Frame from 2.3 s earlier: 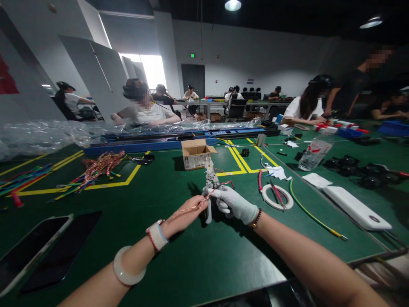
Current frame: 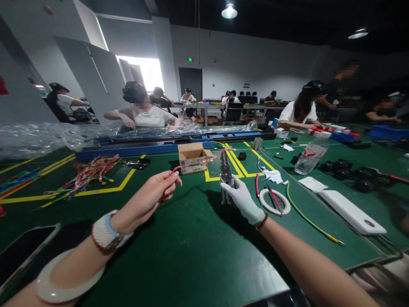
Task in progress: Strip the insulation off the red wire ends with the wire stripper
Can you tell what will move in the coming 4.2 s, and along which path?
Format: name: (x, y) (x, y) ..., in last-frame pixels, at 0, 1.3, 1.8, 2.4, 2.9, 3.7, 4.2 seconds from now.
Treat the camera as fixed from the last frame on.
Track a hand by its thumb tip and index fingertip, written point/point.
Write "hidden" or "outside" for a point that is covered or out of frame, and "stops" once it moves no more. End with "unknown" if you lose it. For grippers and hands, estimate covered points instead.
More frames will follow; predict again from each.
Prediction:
metal wire stripper: (226, 173) (223, 184) (216, 194) (214, 199) (215, 199) (214, 195) (213, 199)
red wire with exposed copper strands: (184, 166) (203, 193) (205, 197) stops
left hand: (182, 175)/(182, 185) (206, 206)/(209, 207) (209, 211)/(213, 210) (209, 212)/(212, 210) (210, 214)/(214, 211) (205, 212)/(212, 212) (203, 215)/(210, 220)
right hand: (222, 184)/(224, 183) (234, 187)/(228, 167) (225, 198)/(224, 171) (222, 203)/(214, 183) (216, 204)/(212, 188) (222, 201)/(220, 176) (222, 204)/(217, 180)

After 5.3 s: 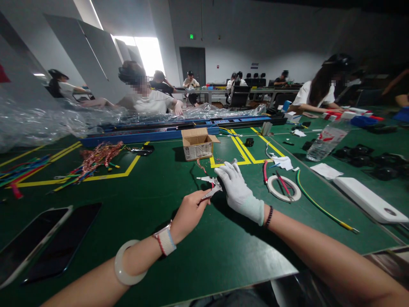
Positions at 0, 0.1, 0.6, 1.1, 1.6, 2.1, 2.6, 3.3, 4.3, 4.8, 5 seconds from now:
red wire with exposed copper strands: (212, 184) (212, 185) (212, 184) (208, 188) (213, 188) (214, 185) (214, 186) (211, 191) (202, 195) (204, 195) (206, 201)
right hand: (225, 188)/(215, 171) (226, 188)/(215, 172) (226, 186)/(216, 175) (224, 186)/(219, 178) (229, 186)/(218, 171) (225, 187)/(214, 170) (225, 188)/(215, 174) (221, 186)/(217, 176) (227, 185)/(220, 178) (228, 187)/(221, 176) (232, 183)/(221, 173)

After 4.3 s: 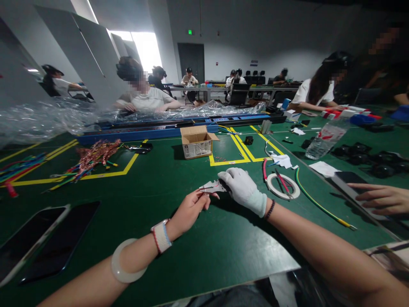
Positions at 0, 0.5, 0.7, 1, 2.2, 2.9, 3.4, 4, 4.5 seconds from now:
red wire with exposed copper strands: (201, 194) (203, 193) (205, 199) (207, 198) (211, 190) (211, 183) (209, 186) (207, 187) (207, 189)
left hand: (210, 193)/(216, 199) (212, 193)/(216, 197) (214, 194)/(216, 199) (214, 195)/(219, 197) (216, 198)/(222, 200) (221, 196)/(224, 198) (214, 199)/(218, 199) (215, 195)/(215, 203) (215, 194)/(214, 205)
right hand: (226, 183)/(219, 176) (228, 185)/(221, 174) (231, 181)/(220, 171) (236, 179)/(221, 167) (228, 191)/(212, 178) (230, 185)/(217, 164) (225, 185)/(212, 172) (222, 184)/(214, 173) (222, 184)/(216, 174)

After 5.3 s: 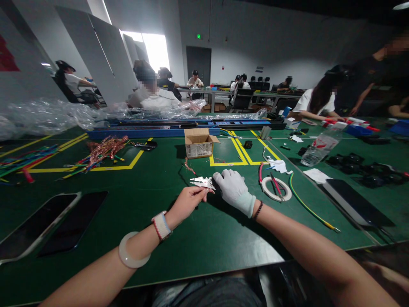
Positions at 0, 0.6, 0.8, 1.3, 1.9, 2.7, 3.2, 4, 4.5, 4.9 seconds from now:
left hand: (211, 190)/(209, 201) (211, 189)/(214, 192) (211, 189)/(214, 193) (210, 190)/(214, 192) (210, 190)/(214, 194) (205, 191)/(214, 189) (208, 189)/(211, 196) (205, 192)/(212, 192) stops
right hand: (217, 185)/(216, 178) (221, 181)/(216, 171) (224, 180)/(220, 172) (230, 181)/(218, 167) (222, 179)/(218, 173) (230, 177)/(218, 167) (228, 178)/(223, 173) (230, 178)/(219, 168) (228, 183)/(220, 175) (227, 183)/(223, 178)

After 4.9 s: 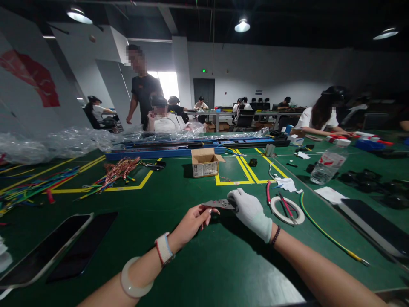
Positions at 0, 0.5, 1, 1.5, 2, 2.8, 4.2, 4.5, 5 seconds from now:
red wire with exposed copper strands: (207, 210) (212, 211) (208, 212) (206, 221) (210, 216) (208, 215) (215, 220) (215, 216) (217, 207)
left hand: (214, 209)/(218, 213) (216, 215)/(220, 214) (213, 211)/(217, 216) (214, 210)/(218, 216) (215, 212)/(220, 216) (214, 213)/(220, 214) (222, 224)/(226, 226) stops
right hand: (234, 204)/(230, 198) (236, 200)/(225, 189) (239, 201)/(230, 193) (234, 204)/(232, 199) (237, 202)/(226, 192) (236, 203)/(232, 197) (238, 200)/(226, 187) (241, 203)/(229, 189) (242, 201)/(229, 183)

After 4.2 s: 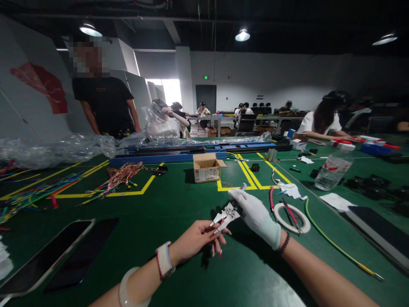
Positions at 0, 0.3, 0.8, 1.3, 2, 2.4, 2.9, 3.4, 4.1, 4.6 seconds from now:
red wire with exposed copper strands: (217, 228) (217, 224) (220, 214) (217, 214) (212, 219) (212, 219) (212, 219) (214, 208) (212, 213) (214, 210)
left hand: (224, 232)/(229, 234) (225, 232)/(228, 234) (226, 234)/(227, 236) (225, 229)/(225, 231) (220, 221)/(220, 221) (222, 223)/(220, 223) (221, 222)/(222, 223) (223, 222)/(226, 223) (221, 220)/(225, 224) (222, 218)/(226, 220)
right hand: (241, 206)/(228, 193) (244, 210)/(231, 194) (244, 207)/(231, 188) (242, 211)/(229, 189) (229, 219)/(228, 207) (236, 216)/(225, 203) (236, 215)/(226, 203) (237, 210)/(226, 194) (235, 211)/(233, 203) (234, 212)/(230, 196)

